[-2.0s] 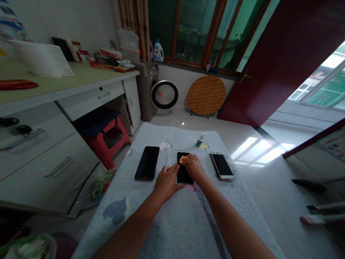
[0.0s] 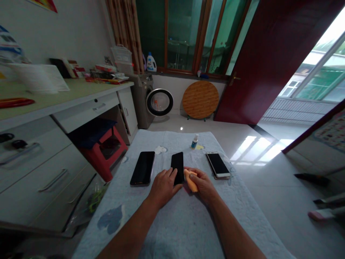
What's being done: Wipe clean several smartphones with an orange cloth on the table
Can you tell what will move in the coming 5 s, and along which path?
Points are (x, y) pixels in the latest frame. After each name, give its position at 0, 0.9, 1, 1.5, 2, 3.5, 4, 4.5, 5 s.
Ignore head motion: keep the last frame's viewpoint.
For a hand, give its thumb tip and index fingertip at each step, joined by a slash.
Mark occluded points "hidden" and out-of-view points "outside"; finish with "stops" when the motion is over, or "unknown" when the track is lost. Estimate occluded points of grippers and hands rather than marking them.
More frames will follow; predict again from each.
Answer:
orange cloth: (191, 182) (189, 172) (188, 173) (181, 184) (185, 174) (185, 166) (175, 159) (183, 158) (179, 169)
blue-backed smartphone: (178, 168) (182, 173) stops
left hand: (181, 185)/(178, 170) (184, 189)/(182, 171) (184, 191)/(182, 172) (181, 190)/(176, 170) (182, 193)/(177, 170) stops
right hand: (190, 175)/(187, 172) (190, 173)/(188, 172) (188, 175)/(186, 173) (185, 189)/(181, 191) (187, 175)/(183, 175) (186, 168)/(182, 169) (175, 158)/(174, 161) (181, 157)/(181, 159) (179, 172)/(177, 174)

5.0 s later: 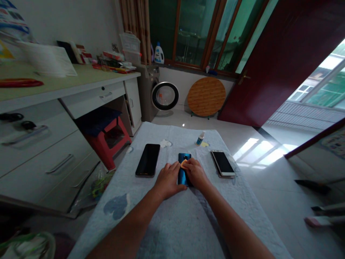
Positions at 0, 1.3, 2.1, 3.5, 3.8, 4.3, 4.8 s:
orange cloth: (184, 164) (178, 171) (184, 164) (190, 153) (192, 159) (195, 182) (193, 185)
left hand: (186, 188)/(184, 166) (183, 187)/(177, 158) (185, 189)/(183, 162) (187, 189)/(184, 165) (187, 189)/(184, 166) (187, 188)/(184, 166) (179, 176)/(184, 167)
right hand: (184, 167)/(181, 169) (179, 177)/(176, 179) (184, 169)/(180, 170) (190, 153)/(191, 156) (192, 158)/(193, 161) (196, 182)/(194, 184) (194, 187)/(192, 189)

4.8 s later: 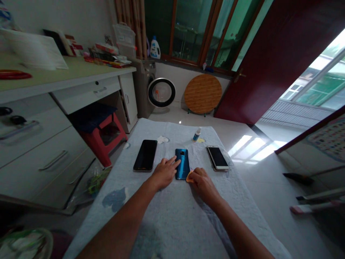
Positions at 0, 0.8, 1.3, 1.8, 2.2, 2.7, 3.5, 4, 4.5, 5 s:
orange cloth: (189, 178) (188, 177) (186, 158) (179, 147) (174, 150) (176, 150) (178, 150) (179, 146) (188, 149) (192, 170)
left hand: (176, 170)/(181, 161) (177, 171)/(181, 161) (181, 179)/(181, 161) (181, 180)/(181, 161) (181, 178)/(175, 152) (178, 177)/(173, 152) (181, 175)/(182, 160) (182, 175)/(183, 162) (185, 177)/(183, 165) (185, 177)/(183, 165)
right hand: (190, 179)/(188, 182) (188, 180)/(186, 181) (185, 159)/(184, 160) (179, 148)/(179, 150) (174, 151)/(174, 154) (176, 176)/(175, 179) (178, 150)/(178, 151) (178, 146)/(180, 149) (188, 148)/(189, 151) (193, 171)/(191, 175)

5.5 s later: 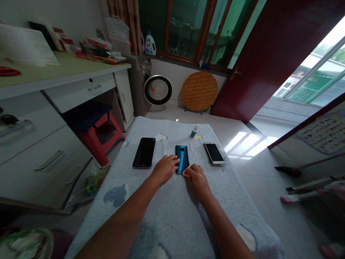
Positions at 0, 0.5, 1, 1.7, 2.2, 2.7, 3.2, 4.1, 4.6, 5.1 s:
orange cloth: (186, 172) (184, 172) (185, 154) (176, 155) (181, 161) (181, 153) (185, 171) (198, 164) (198, 163) (204, 166)
left hand: (177, 166)/(181, 161) (178, 168)/(180, 161) (180, 174)/(181, 161) (176, 172)/(176, 153) (180, 173)/(180, 158) (179, 173)/(181, 157) (180, 172)/(179, 158) (181, 175)/(180, 158) (180, 176)/(179, 159) (173, 170)/(181, 156)
right hand: (185, 174)/(183, 176) (184, 173)/(182, 175) (183, 156)/(181, 158) (174, 165)/(169, 162) (183, 166)/(177, 160) (180, 159)/(175, 156) (186, 176)/(178, 174) (196, 169)/(194, 161) (193, 172)/(190, 163) (176, 168)/(182, 161)

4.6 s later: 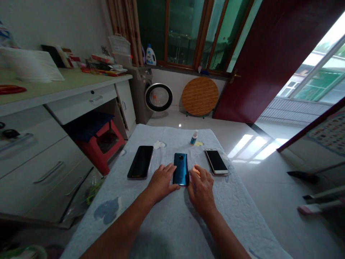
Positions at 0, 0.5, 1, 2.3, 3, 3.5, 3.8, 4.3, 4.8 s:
orange cloth: (196, 171) (202, 175) (202, 175) (202, 175) (202, 175) (202, 175) (200, 173) (198, 174) (194, 173)
blue-backed smartphone: (181, 169) (181, 166) (181, 160) (180, 164) (215, 158) (215, 159) (218, 161) stops
black smartphone: (141, 162) (141, 162) (141, 162) (141, 162) (141, 162) (142, 160) (143, 160) (143, 160) (143, 155)
left hand: (178, 186)/(177, 167) (170, 180)/(179, 164) (175, 175)/(181, 160) (170, 167)/(176, 163) (157, 159)/(162, 152) (149, 154)/(146, 146) (156, 159)/(140, 148) (151, 160)/(139, 150) (149, 157)/(137, 144)
right hand: (192, 181)/(188, 171) (173, 178)/(180, 169) (183, 171)/(183, 161) (179, 174)/(184, 158) (215, 165)/(221, 155) (215, 164)/(221, 154) (198, 167)/(198, 163) (196, 177)/(193, 172) (197, 182)/(192, 167)

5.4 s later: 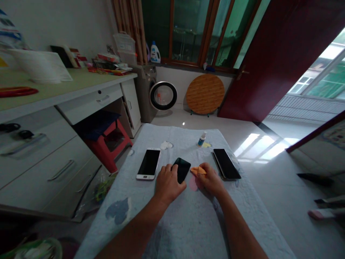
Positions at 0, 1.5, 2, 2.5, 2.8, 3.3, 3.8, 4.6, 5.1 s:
orange cloth: (198, 171) (196, 169) (189, 171) (188, 189) (197, 188) (181, 190) (194, 187) (190, 177) (196, 192)
black smartphone: (178, 174) (184, 176) stops
left hand: (182, 181)/(178, 167) (187, 198)/(183, 167) (187, 198)/(185, 167) (187, 194)/(183, 167) (183, 196)/(184, 168) stops
right hand: (199, 173)/(198, 170) (199, 170)/(196, 169) (193, 172)/(187, 172) (193, 190)/(185, 194) (202, 190)/(194, 190) (184, 190)/(178, 193) (199, 187)/(192, 188) (195, 179)/(189, 181) (196, 191)/(189, 193)

